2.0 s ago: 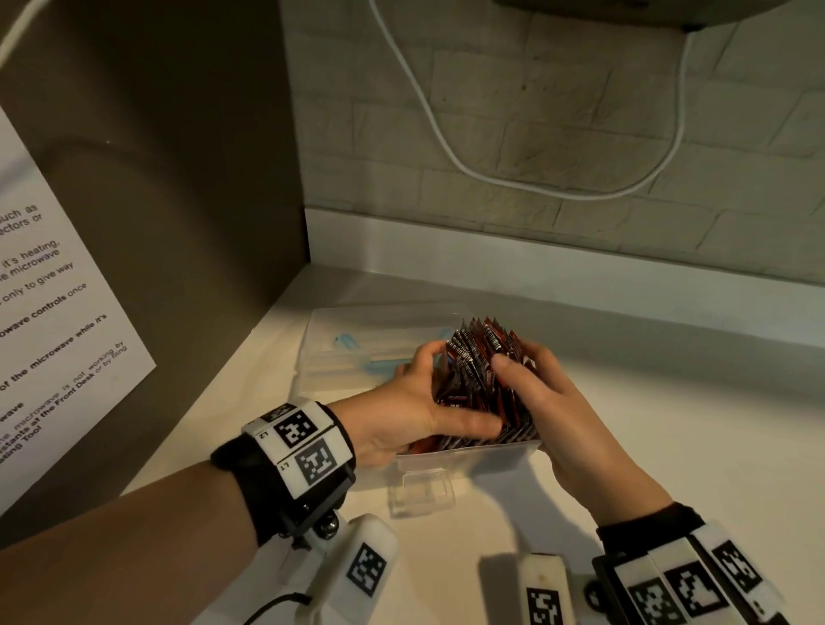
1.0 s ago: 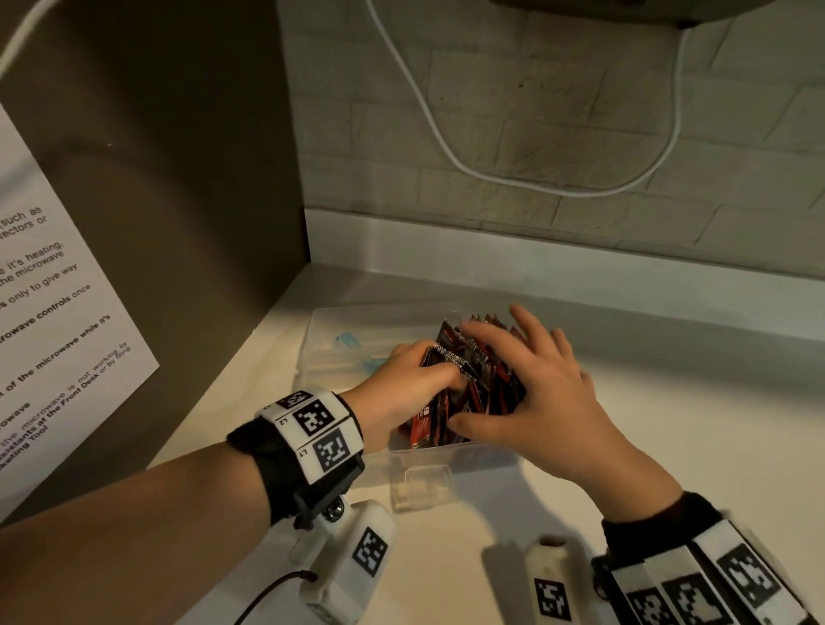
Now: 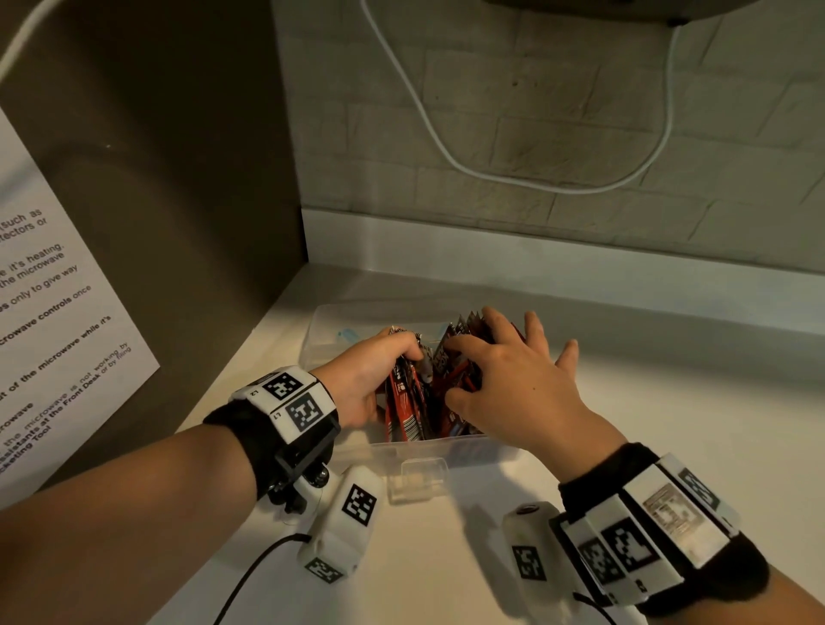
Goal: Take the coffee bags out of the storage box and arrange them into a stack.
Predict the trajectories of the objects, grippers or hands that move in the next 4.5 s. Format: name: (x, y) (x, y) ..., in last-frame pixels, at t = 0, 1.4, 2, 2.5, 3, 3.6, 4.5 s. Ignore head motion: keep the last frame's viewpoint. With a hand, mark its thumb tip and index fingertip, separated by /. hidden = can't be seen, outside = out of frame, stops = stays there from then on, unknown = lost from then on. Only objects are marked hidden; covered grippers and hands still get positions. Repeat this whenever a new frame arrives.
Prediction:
handful of red and black coffee sachets: (407, 390) (355, 318) (363, 328) (351, 327) (347, 336) (353, 333) (328, 322)
left hand: (421, 356)/(432, 358) (373, 290)/(339, 244) (379, 297)/(366, 259) (386, 286)/(384, 285) (362, 272)/(345, 267) (379, 280)/(354, 278) (359, 309)/(371, 300)
right hand: (440, 384)/(441, 331) (349, 374)/(381, 333) (350, 389)/(401, 348) (339, 374)/(359, 333) (333, 395)/(381, 357) (350, 396)/(387, 345) (352, 317)/(372, 311)

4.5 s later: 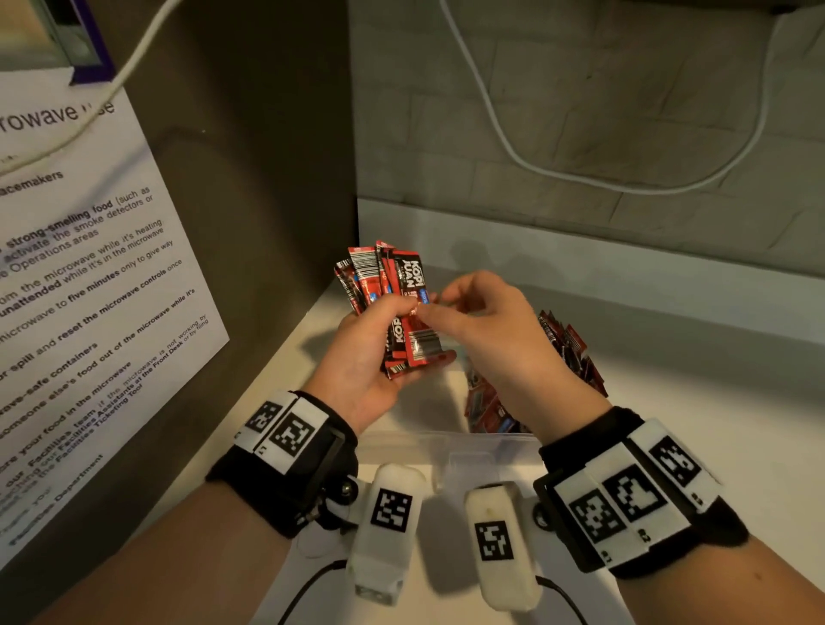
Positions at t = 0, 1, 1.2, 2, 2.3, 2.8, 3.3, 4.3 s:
handful of red and black coffee sachets: (389, 309) (352, 285) (339, 288) (300, 296) (310, 322) (317, 330) (315, 322) (336, 303)
Kopi Juan coffee sachet: hidden (409, 300) (419, 292) (406, 299) (389, 324) (381, 339) stops
left hand: (420, 299)/(431, 291) (406, 304)/(407, 278) (388, 289)/(382, 283) (347, 294)/(336, 290) (350, 318)/(344, 316) (358, 329)/(352, 323) (347, 312)/(347, 312) (383, 313)/(371, 289)
right hand: (415, 306)/(433, 302) (397, 326)/(426, 273) (432, 306)/(431, 299) (398, 306)/(407, 300) (391, 329)/(396, 319) (383, 336)/(388, 331) (380, 333)/(390, 319) (403, 282)/(421, 275)

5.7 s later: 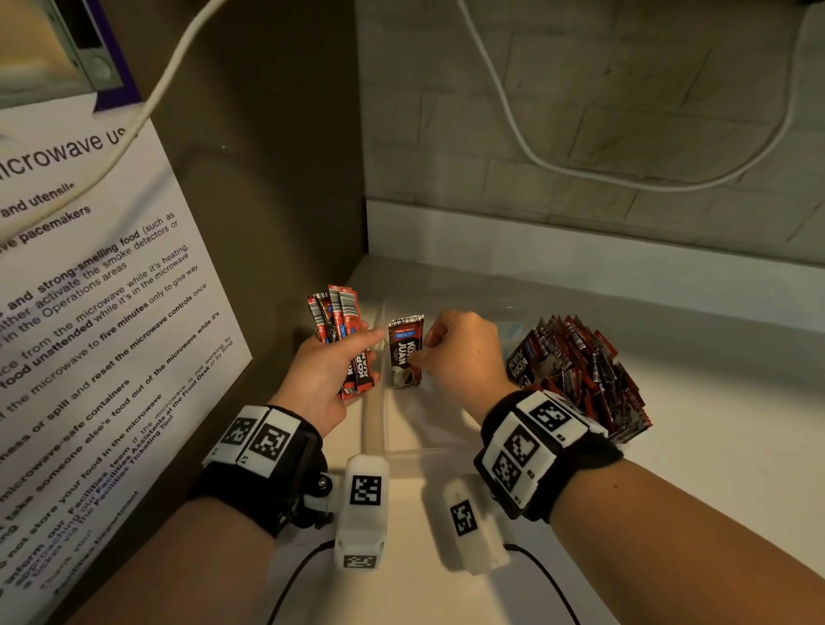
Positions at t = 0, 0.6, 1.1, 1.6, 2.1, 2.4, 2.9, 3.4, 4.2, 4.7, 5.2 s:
handful of red and black coffee sachets: (343, 338) (339, 335) (340, 320) (354, 314) (355, 302) (326, 321) (347, 339) (335, 334) (357, 320) (339, 314) (355, 309)
Kopi Juan coffee sachet: hidden hidden (360, 322) (443, 284) (423, 333) (427, 349) (402, 354) (403, 354) (408, 366) (408, 366) hidden
Kopi Juan coffee sachet: hidden hidden hidden (362, 312) (373, 301) (342, 321) (362, 342) (347, 334) (383, 321) (422, 292) (411, 333)
Kopi Juan coffee sachet: hidden hidden hidden hidden hidden hidden hidden hidden hidden (348, 315) (365, 312)
left hand: (386, 332)/(374, 326) (379, 331)/(371, 326) (373, 305)/(372, 297) (388, 276)/(398, 291) (410, 302)/(400, 286) (371, 310)/(357, 307) (391, 341)/(378, 333) (364, 317)/(358, 322) (399, 297)/(411, 309) (364, 272)/(378, 287) (408, 310)/(398, 296)
right hand: (414, 354)/(429, 348) (393, 349)/(415, 334) (397, 305)/(429, 304) (442, 303)/(460, 286) (427, 343)/(435, 333) (434, 360)/(446, 358) (403, 366)/(420, 363) (398, 365)/(422, 362) (386, 291)/(393, 300) (423, 270)/(421, 275) (419, 354)/(426, 348)

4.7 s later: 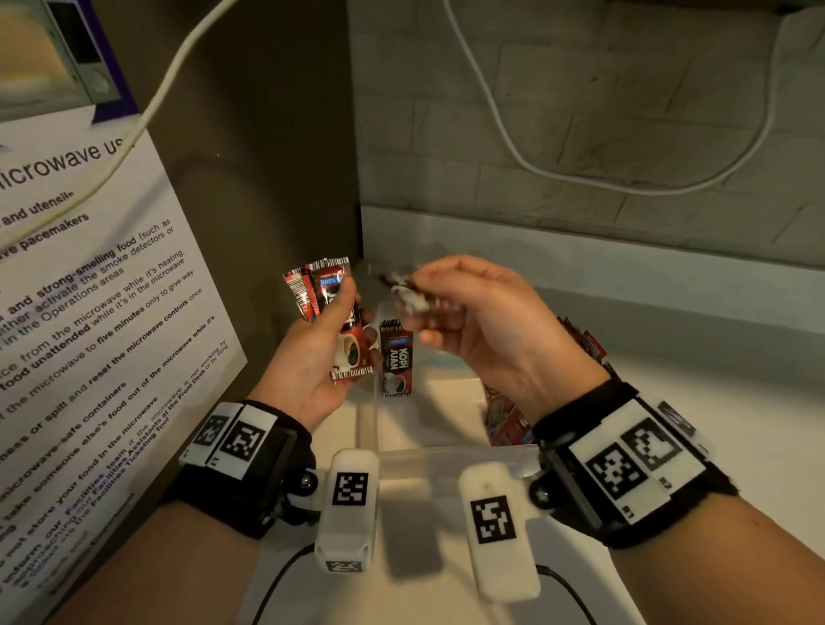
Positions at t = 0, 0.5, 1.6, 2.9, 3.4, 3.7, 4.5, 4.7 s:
handful of red and black coffee sachets: (333, 317) (348, 312) (337, 348) (330, 357) (341, 352) stops
Kopi Juan coffee sachet: (412, 295) (403, 336) (395, 364) hidden hidden hidden hidden hidden
Kopi Juan coffee sachet: (342, 318) (358, 315) (344, 350) (406, 381) (394, 374) (395, 374) (395, 366) (395, 365)
Kopi Juan coffee sachet: hidden hidden hidden (337, 357) (350, 353) stops
left hand: (356, 276)/(371, 291) (400, 313)/(390, 299) (386, 353)/(369, 335) (378, 338)/(365, 339) (391, 359)/(374, 338) (391, 368)/(378, 339) (392, 354)/(377, 331) (392, 358)/(377, 333)
right hand: (413, 274)/(410, 278) (411, 356)/(418, 350) (394, 383)/(416, 375) (411, 394)/(418, 385) (401, 383)/(412, 376) (393, 392)/(413, 380) (392, 389)/(403, 380) (391, 391)/(404, 380)

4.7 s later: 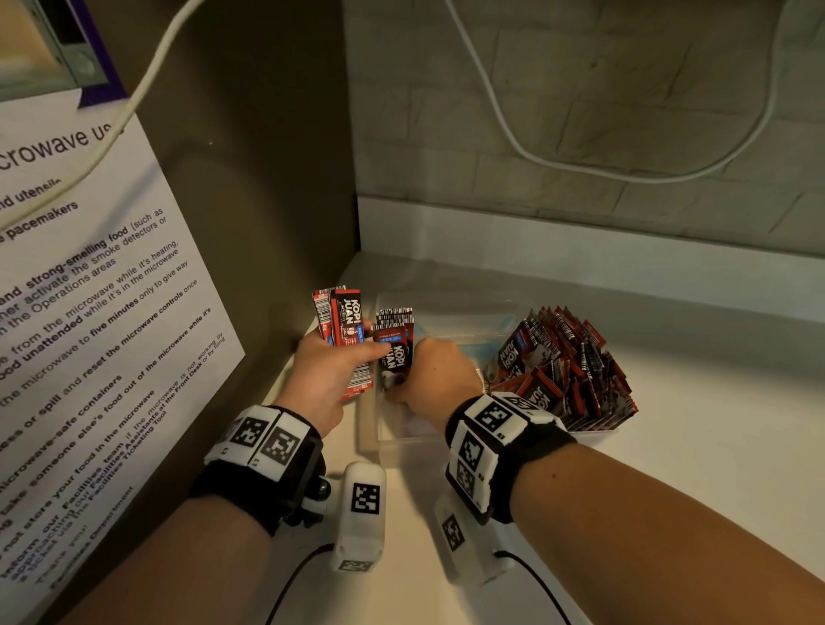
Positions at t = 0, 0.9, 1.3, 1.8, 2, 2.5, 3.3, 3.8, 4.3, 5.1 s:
handful of red and black coffee sachets: (343, 340) (339, 343) (318, 331) (337, 311) (337, 309) (338, 304) (335, 358) (340, 355) (343, 352) (317, 333)
Kopi Juan coffee sachet: (352, 341) (347, 344) (328, 332) (387, 295) (426, 318) (429, 267) (399, 369) (394, 362) stops
Kopi Juan coffee sachet: hidden hidden hidden hidden (346, 314) (346, 308) (342, 362) (346, 360) (350, 356) (327, 337)
left hand: (391, 349)/(376, 325) (388, 350)/(370, 328) (321, 297)/(349, 308) (351, 263)/(383, 278) (382, 269)/(386, 285) (396, 302)/(367, 274) (378, 363)/(363, 346) (381, 365)/(368, 345) (382, 366)/(372, 342) (332, 302)/(350, 308)
right hand: (390, 383)/(403, 372) (390, 389)/(404, 378) (374, 348)/(419, 353) (386, 317)/(389, 303) (413, 310)/(419, 295) (412, 307)/(418, 283) (406, 384)/(417, 384) (405, 373)/(407, 369) (391, 374)/(402, 362) (395, 343)/(438, 365)

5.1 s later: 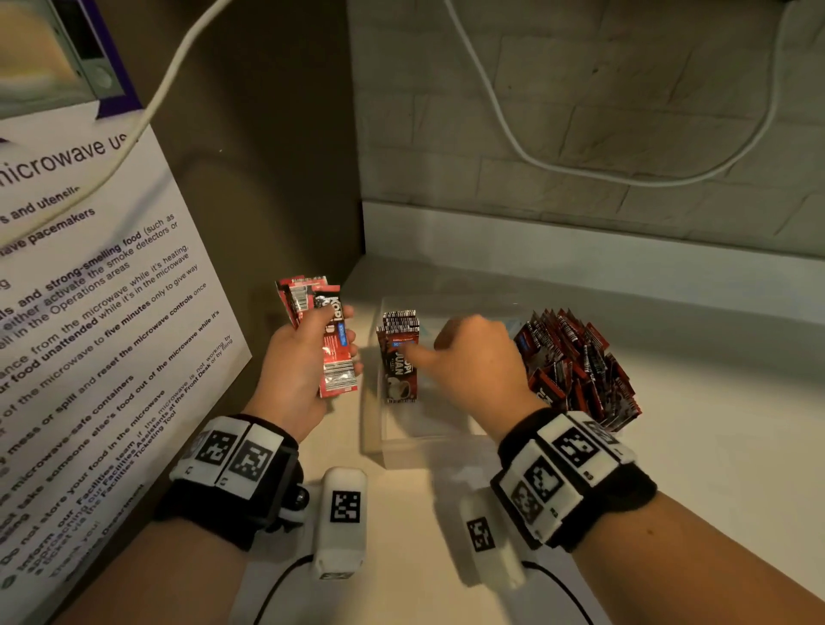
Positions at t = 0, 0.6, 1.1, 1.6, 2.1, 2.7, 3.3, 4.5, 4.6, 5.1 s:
handful of red and black coffee sachets: (322, 335) (336, 318) (318, 299) (334, 324) (338, 356) (343, 360) (347, 354) (344, 320) (334, 312) (336, 312)
Kopi Juan coffee sachet: (333, 339) (417, 311) (410, 309) (461, 272) (410, 378) (402, 374) stops
Kopi Juan coffee sachet: hidden (340, 319) (324, 302) (343, 325) (343, 357) (348, 361) (352, 355) (423, 316) (418, 330) (418, 364)
left hand: (337, 304)/(355, 311) (364, 275)/(373, 297) (370, 277)/(363, 272) (384, 311)/(381, 309) (378, 342)/(372, 339) (379, 351)/(377, 336) (381, 351)/(380, 343) (375, 272)/(392, 294) (382, 287)/(375, 289) (378, 280)/(374, 288)
right hand: (399, 345)/(442, 367) (410, 317)/(399, 300) (445, 320)/(429, 280) (458, 285)/(458, 291) (416, 394)/(435, 384) (403, 389)/(423, 369) (401, 383)/(404, 377) (425, 315)/(424, 304) (423, 330)/(421, 320) (423, 372)/(435, 370)

